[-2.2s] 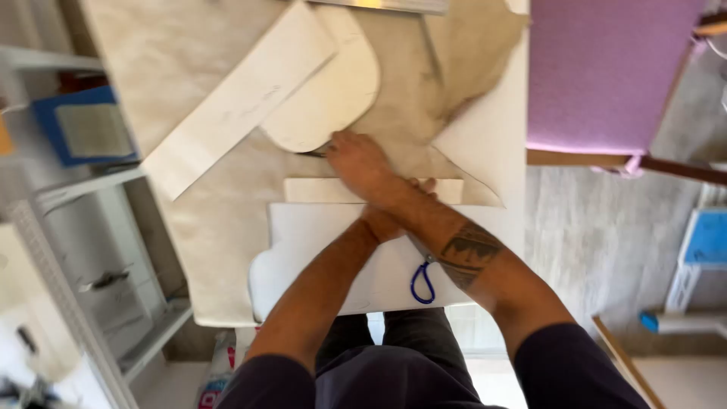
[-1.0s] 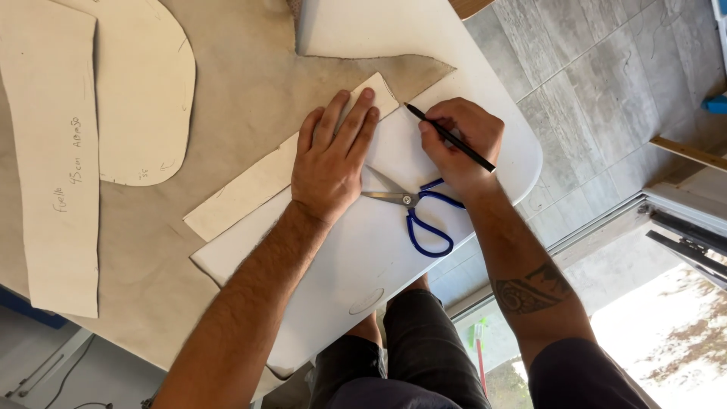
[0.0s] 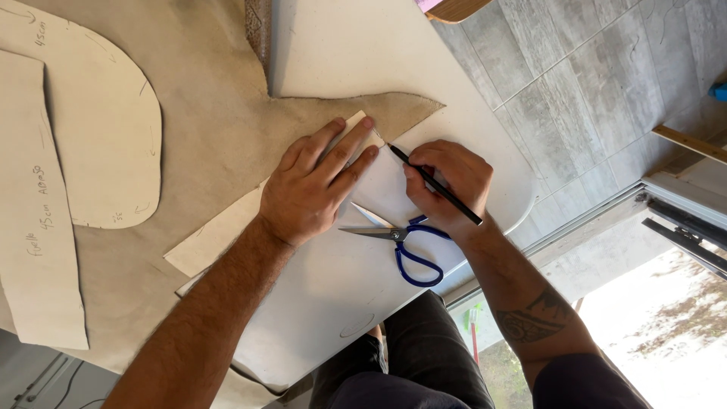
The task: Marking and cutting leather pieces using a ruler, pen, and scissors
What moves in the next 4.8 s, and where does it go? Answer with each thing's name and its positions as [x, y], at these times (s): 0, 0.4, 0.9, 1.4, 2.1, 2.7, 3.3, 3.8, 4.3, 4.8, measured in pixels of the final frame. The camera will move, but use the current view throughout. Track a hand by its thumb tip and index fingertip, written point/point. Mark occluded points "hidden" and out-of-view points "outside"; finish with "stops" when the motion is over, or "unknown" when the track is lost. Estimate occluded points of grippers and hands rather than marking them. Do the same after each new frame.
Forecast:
black pen: [435, 184] [439, 178] [438, 177] [432, 185] [418, 191] [399, 162] [396, 157] [424, 155] [459, 155] [426, 123]
narrow rectangular paper template: [264, 204] [260, 207] [259, 207] [257, 206] [252, 212] [252, 207] [249, 207] [248, 204] [248, 206] [248, 212]
right hand: [407, 166]/[413, 162] [422, 164]/[417, 148] [417, 166]/[415, 144] [404, 165]/[408, 160] [391, 166]/[397, 167] [375, 139]/[381, 139] [368, 130]/[374, 130] [400, 123]/[407, 119] [431, 126]/[433, 121] [412, 111]/[404, 81]

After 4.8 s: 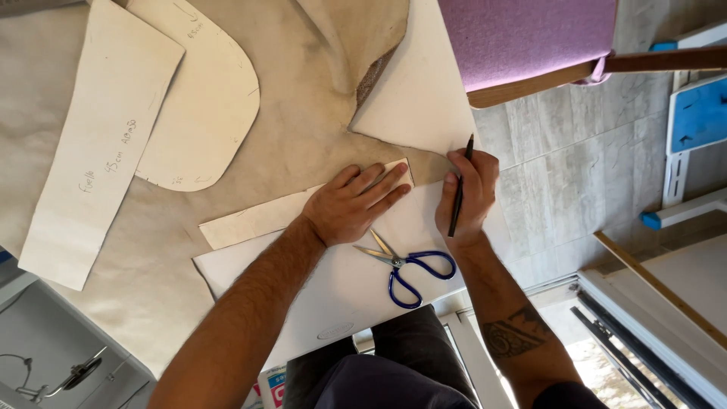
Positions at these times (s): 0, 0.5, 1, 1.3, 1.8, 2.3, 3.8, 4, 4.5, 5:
black pen: [460, 186] [420, 213] [407, 224] [402, 227] [405, 224] [410, 225] [193, 210] [206, 209] [210, 210] [211, 230]
narrow rectangular paper template: [301, 209] [296, 213] [290, 215] [269, 227] [288, 215] [291, 213] [288, 223] [279, 223] [275, 224] [284, 218]
left hand: [389, 202]/[408, 185] [382, 206]/[388, 196] [272, 242]/[266, 231] [221, 260]/[225, 252] [254, 238]/[244, 218] [251, 237]/[248, 223] [286, 249]/[248, 235] [281, 251]/[246, 235] [278, 251]/[249, 236] [285, 249]/[268, 243]
right hand: [455, 176]/[452, 153] [402, 207]/[402, 187] [390, 214]/[393, 197] [386, 221]/[393, 199] [388, 224]/[394, 195] [391, 227]/[399, 197] [179, 227]/[181, 220] [187, 227]/[193, 224] [194, 226]/[201, 222] [199, 250]/[203, 243]

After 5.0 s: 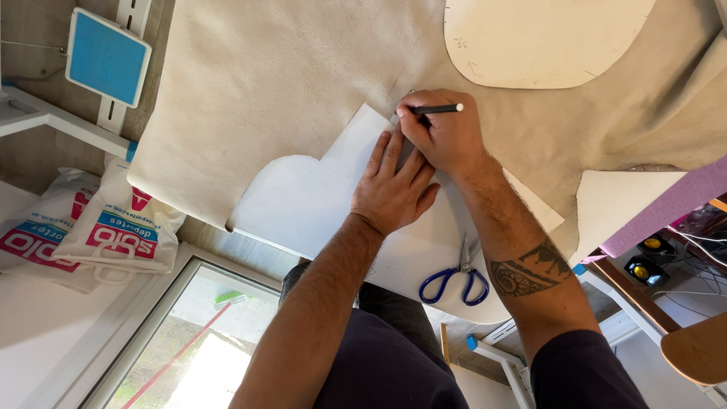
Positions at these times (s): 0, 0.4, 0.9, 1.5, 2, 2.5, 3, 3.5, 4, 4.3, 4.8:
black pen: [433, 109] [427, 110] [513, 215] [548, 297] [567, 267] [559, 264] [564, 270] [572, 279] [574, 278] [572, 275] [569, 273]
narrow rectangular paper template: [482, 167] [481, 167] [484, 166] [488, 176] [503, 181] [472, 187] [428, 173] [455, 176] [452, 179] [469, 178] [472, 177]
left hand: [441, 184]/[430, 163] [440, 184]/[428, 167] [446, 184]/[448, 145] [458, 191]/[460, 152] [480, 208]/[492, 171] [465, 197]/[472, 190] [433, 169]/[424, 154] [457, 161]/[448, 161] [449, 180]/[434, 174] [466, 183]/[454, 176] [471, 181]/[459, 182]
right hand: [399, 108]/[400, 105] [394, 112]/[396, 109] [492, 191]/[473, 190] [550, 284]/[546, 270] [566, 257]/[574, 246] [556, 254]/[566, 246] [561, 261]/[568, 249] [564, 278]/[571, 256] [561, 278]/[572, 254] [553, 273]/[572, 252] [553, 259]/[572, 253]

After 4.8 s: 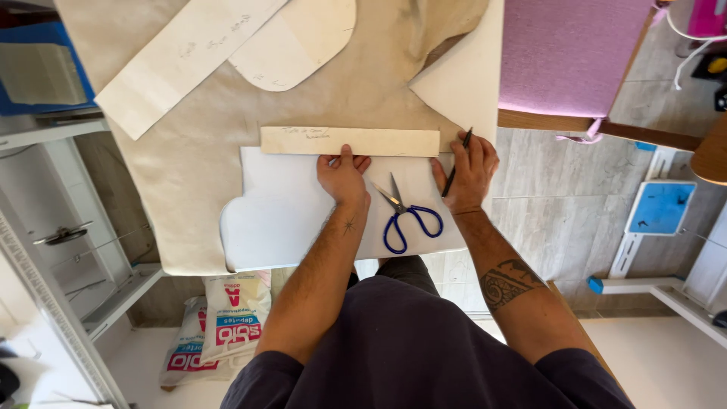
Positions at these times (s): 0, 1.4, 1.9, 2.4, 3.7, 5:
narrow rectangular paper template: [351, 142] [355, 136] [355, 136] [355, 136] [349, 136] [369, 23]
steel ruler: hidden hidden hidden [383, 15] [279, 143] [342, 140]
left hand: [343, 146]/[340, 152] outside unknown

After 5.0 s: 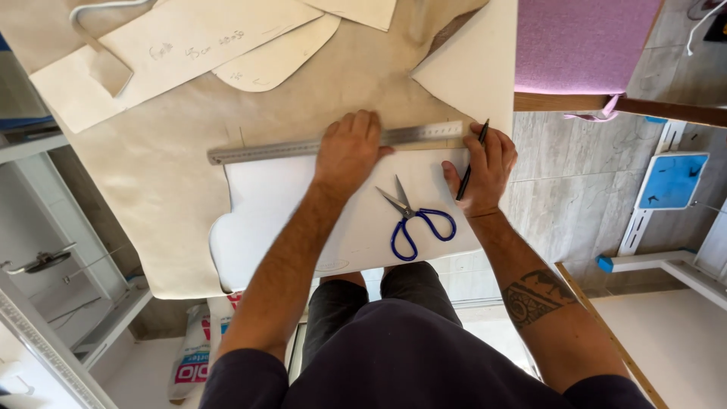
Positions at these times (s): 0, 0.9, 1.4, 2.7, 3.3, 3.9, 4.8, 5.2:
black pen: [473, 160] [462, 156] [459, 157] [465, 161] [460, 165] [473, 152] [473, 145] [472, 145]
steel ruler: [338, 144] [342, 139] [334, 141] [337, 136] [337, 132] stops
left hand: [389, 154]/[375, 114] [259, 167]/[222, 161] [257, 170]/[228, 154] [278, 161]/[239, 138] stops
right hand: [444, 165]/[464, 141] [448, 150]/[452, 138] [448, 149]/[450, 140] [455, 148]/[458, 143] [446, 154]/[450, 148] [457, 139]/[463, 134] [460, 128]/[464, 125] [458, 129]/[462, 125]

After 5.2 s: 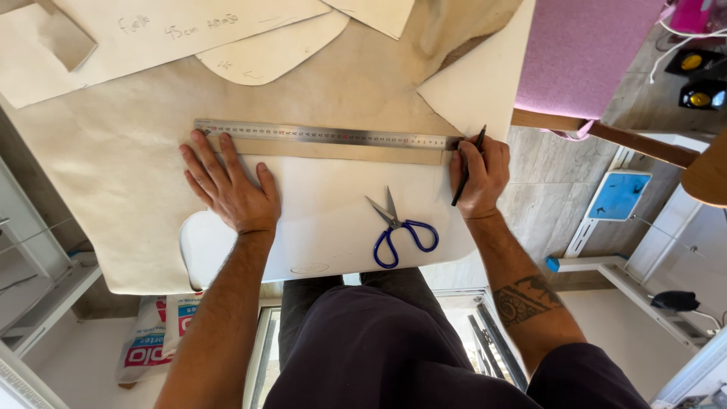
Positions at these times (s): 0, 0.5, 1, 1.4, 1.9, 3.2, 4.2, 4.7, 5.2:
black pen: [469, 166] [467, 166] [468, 165] [468, 166] [472, 167] [496, 145] [456, 146] [377, 135] [283, 117]
right hand: [456, 149]/[461, 145] [455, 151]/[459, 146] [459, 148]/[461, 144] [457, 149]/[460, 145] [469, 149]/[466, 141] [472, 132]/[466, 137] [427, 130]/[430, 136] [343, 129]/[348, 132] [251, 122]/[260, 123]

